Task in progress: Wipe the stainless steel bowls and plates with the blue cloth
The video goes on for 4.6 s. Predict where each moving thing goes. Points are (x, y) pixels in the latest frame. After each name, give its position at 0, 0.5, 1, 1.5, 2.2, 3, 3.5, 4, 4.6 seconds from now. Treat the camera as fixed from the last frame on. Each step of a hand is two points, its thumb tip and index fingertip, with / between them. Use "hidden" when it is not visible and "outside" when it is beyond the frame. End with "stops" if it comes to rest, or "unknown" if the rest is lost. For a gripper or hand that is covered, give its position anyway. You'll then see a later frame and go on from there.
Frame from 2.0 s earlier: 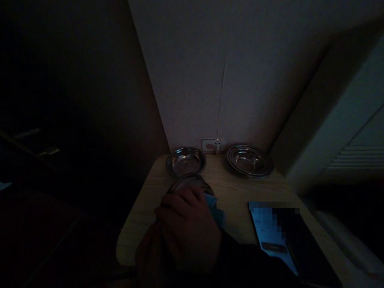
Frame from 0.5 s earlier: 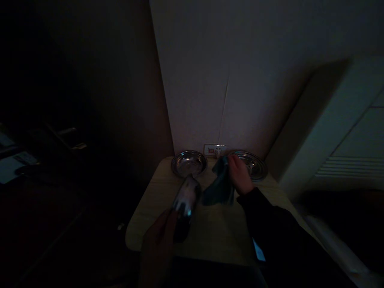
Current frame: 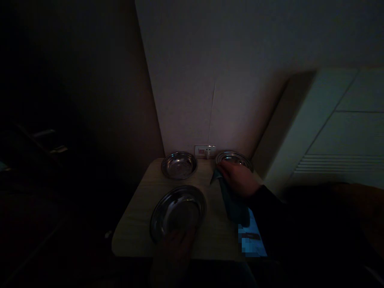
stainless steel bowl: (178, 214) (174, 218) (174, 218) (174, 218) (179, 220) (183, 211) (181, 209) (179, 208) (183, 207)
blue cloth: (232, 200) (206, 204) (192, 233) (216, 257) (185, 203) (163, 228) (154, 220) (163, 219) (173, 219)
left hand: (184, 236)/(194, 226) (216, 241)/(190, 195) (170, 218)/(182, 211) (198, 225)/(195, 207) (157, 215)/(161, 213) (156, 218)/(158, 212) unknown
right hand: (219, 167)/(218, 170) (207, 172)/(203, 163) (204, 235)/(195, 187) (202, 223)/(196, 219) (185, 204)/(180, 200) (165, 229)/(154, 225) (158, 221)/(147, 219) (162, 239)/(151, 234) (170, 242)/(165, 235)

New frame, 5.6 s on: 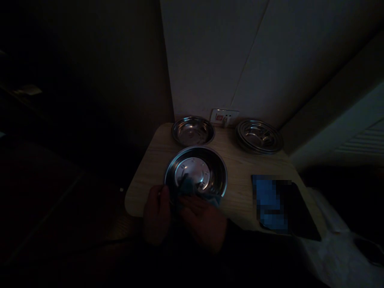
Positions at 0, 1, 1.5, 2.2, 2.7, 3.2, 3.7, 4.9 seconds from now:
stainless steel bowl: (196, 178) (193, 178) (201, 180) (199, 176) (203, 179) (201, 182) (205, 181) (204, 185)
blue cloth: (192, 194) (202, 194) (205, 195) (199, 192) (204, 195) (210, 196) (212, 195) (212, 198)
left hand: (167, 188)/(168, 192) (163, 191)/(164, 195) (168, 183)/(171, 187) (171, 173)/(171, 178) (172, 182)/(172, 179) (171, 178)/(171, 173) (175, 170)/(178, 168) (177, 176)/(178, 168)
right hand: (186, 216)/(182, 212) (197, 221)/(187, 211) (196, 216)/(189, 208) (192, 207)/(187, 204) (199, 213)/(193, 210) (206, 215)/(199, 211) (208, 215)/(202, 212) (206, 224)/(201, 214)

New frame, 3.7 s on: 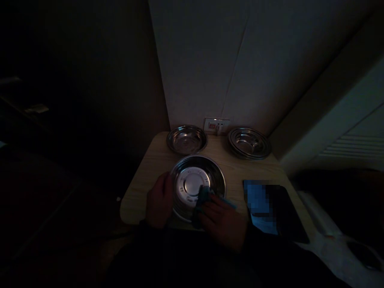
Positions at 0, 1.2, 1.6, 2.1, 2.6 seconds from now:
blue cloth: (204, 201) (204, 204) (197, 205) (192, 205) (190, 202)
left hand: (167, 177)/(171, 175) (170, 183)/(171, 175) (169, 182)/(171, 174) (171, 178)/(173, 173) (169, 193)/(167, 184)
right hand: (199, 220)/(194, 218) (198, 230)/(193, 220) (193, 233)/(188, 220) (185, 231)/(182, 217) (181, 218)/(178, 211)

